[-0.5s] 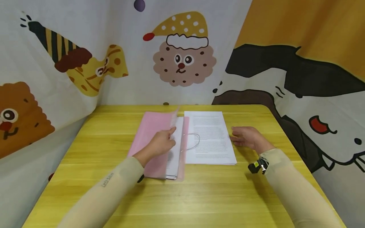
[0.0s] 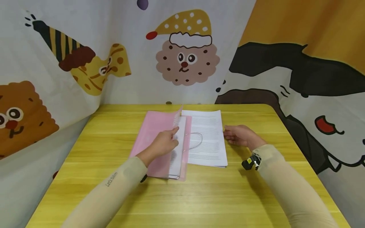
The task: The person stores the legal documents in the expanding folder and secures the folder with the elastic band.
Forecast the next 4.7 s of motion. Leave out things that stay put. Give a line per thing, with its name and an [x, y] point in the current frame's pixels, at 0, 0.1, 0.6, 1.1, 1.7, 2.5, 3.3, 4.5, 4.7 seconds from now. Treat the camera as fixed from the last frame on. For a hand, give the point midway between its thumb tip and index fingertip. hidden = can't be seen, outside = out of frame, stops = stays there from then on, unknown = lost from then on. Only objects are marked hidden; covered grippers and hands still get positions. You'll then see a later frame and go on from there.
pink expanding folder: [161, 144] [161, 144] [160, 144] [161, 143] [160, 142] [158, 143] [159, 143] [175, 142] [174, 142]
stack of white printed documents: [203, 137] [203, 137] [201, 136] [211, 136] [226, 138] [200, 138] [193, 142] [203, 145] [201, 144]
left hand: [178, 134] [178, 134] [177, 134] [172, 126] [170, 125] [172, 128] [150, 129] [153, 143] [153, 144]
right hand: [225, 129] [224, 128] [216, 127] [230, 126] [244, 132] [216, 128] [206, 135] [206, 132] [202, 131]

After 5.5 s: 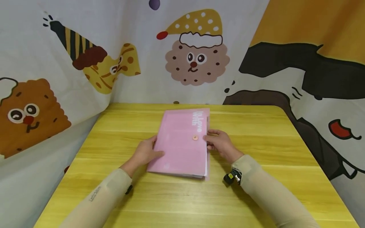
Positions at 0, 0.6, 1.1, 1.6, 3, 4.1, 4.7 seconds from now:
left hand: [160, 143] [162, 144] [164, 144] [190, 145] unknown
right hand: [207, 134] [206, 139] [215, 135] [232, 134] [206, 142] [196, 144] [197, 144]

